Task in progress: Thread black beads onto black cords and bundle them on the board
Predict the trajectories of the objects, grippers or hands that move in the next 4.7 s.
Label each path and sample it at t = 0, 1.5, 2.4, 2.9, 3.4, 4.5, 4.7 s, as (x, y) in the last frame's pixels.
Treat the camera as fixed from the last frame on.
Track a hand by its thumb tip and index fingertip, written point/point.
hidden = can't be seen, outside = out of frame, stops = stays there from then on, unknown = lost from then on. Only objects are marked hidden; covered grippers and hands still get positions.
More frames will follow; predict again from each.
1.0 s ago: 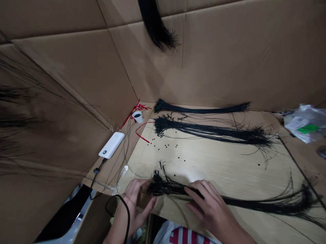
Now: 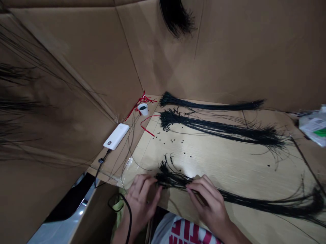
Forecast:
bundle of black beaded cords: (233, 199) (230, 197) (230, 199) (228, 180) (230, 194) (163, 165) (163, 165)
left hand: (159, 187)/(159, 182) (171, 196)/(175, 197) (178, 186)/(179, 184) (176, 161)/(178, 160) unknown
right hand: (192, 189)/(188, 190) (187, 201)/(181, 194) (196, 193)/(185, 188) (189, 164)/(183, 162) (198, 183)/(188, 178) (178, 119)/(177, 121) (178, 120)/(177, 120)

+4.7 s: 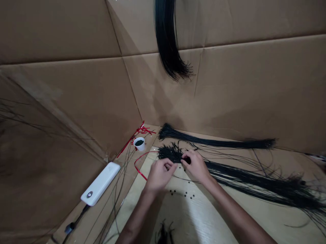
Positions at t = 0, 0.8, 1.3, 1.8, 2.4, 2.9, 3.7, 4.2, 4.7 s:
small bunch of beaded cords: (183, 160) (182, 151) (185, 150) (182, 151) (185, 151) (184, 150) stops
left hand: (176, 164)/(175, 169) (175, 146)/(175, 143) (174, 152)/(176, 151) (177, 149)/(177, 149) (169, 149)/(173, 149) (174, 147)/(175, 147) (176, 151)/(175, 151) (174, 148)/(173, 151) (172, 144)/(173, 145)
right hand: (183, 159)/(182, 159) (180, 152)/(179, 155) (186, 146)/(181, 151) (181, 150)/(178, 153) (185, 147)/(183, 153) stops

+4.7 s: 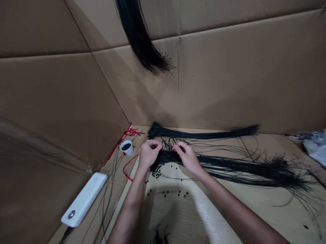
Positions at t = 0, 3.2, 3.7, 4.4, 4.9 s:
bundle of black beaded cords: (160, 238) outside outside stops
left hand: (161, 145)/(162, 145) outside (165, 190)/(167, 192) (162, 171)/(163, 171) (149, 164)/(150, 164)

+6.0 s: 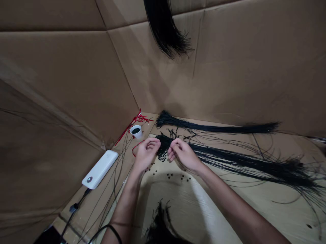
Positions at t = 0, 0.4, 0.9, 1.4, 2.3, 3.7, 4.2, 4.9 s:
small bunch of beaded cords: (176, 142) (179, 143) (177, 145) (180, 144) (176, 147) (200, 126) (190, 129) (181, 137)
left hand: (161, 144)/(161, 143) (164, 151)/(166, 150) (164, 150)/(165, 150) (165, 149)/(166, 150) (175, 152)/(176, 154) (169, 150)/(169, 148) (174, 141)/(175, 141) (180, 141)/(180, 141)
right hand: (170, 144)/(171, 149) (177, 142)/(177, 147) (177, 147)/(175, 152) (179, 143)/(178, 148) (176, 148)/(173, 151) (199, 125)/(200, 129) (189, 130)/(189, 134) (180, 137)/(179, 142)

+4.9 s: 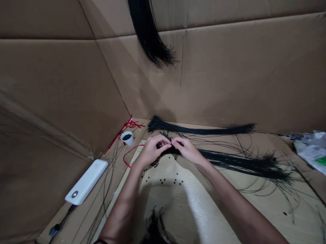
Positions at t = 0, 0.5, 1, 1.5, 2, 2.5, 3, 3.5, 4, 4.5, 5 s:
left hand: (171, 146)/(171, 146) (165, 141)/(163, 138) (163, 147)/(166, 148) (162, 141)/(164, 140) (156, 150)/(158, 149) (155, 148)/(158, 149) (162, 156)/(162, 153) (163, 147)/(163, 149) (159, 152)/(158, 151) (157, 152)/(160, 153) (162, 142)/(158, 141)
right hand: (172, 142)/(171, 147) (176, 136)/(178, 142) (176, 138)/(181, 142) (171, 144)/(173, 149) (172, 138)/(176, 144) (170, 141)/(174, 144) (169, 143)/(171, 146) (165, 145)/(166, 151) (173, 136)/(176, 143) (167, 144)/(169, 146) (168, 142)/(172, 148)

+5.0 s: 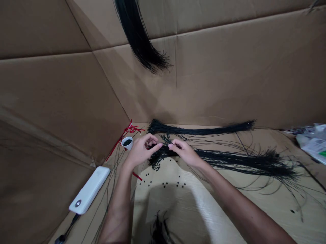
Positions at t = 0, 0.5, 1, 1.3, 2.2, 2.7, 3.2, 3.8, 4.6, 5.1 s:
left hand: (162, 146)/(158, 145) (161, 152)/(163, 152) (167, 147)/(167, 147) (167, 147)/(166, 147) (158, 151)/(158, 152) (159, 145)/(157, 143) (155, 154)/(158, 156) (163, 147)/(164, 148) (154, 154)/(157, 155) (155, 151)/(157, 152)

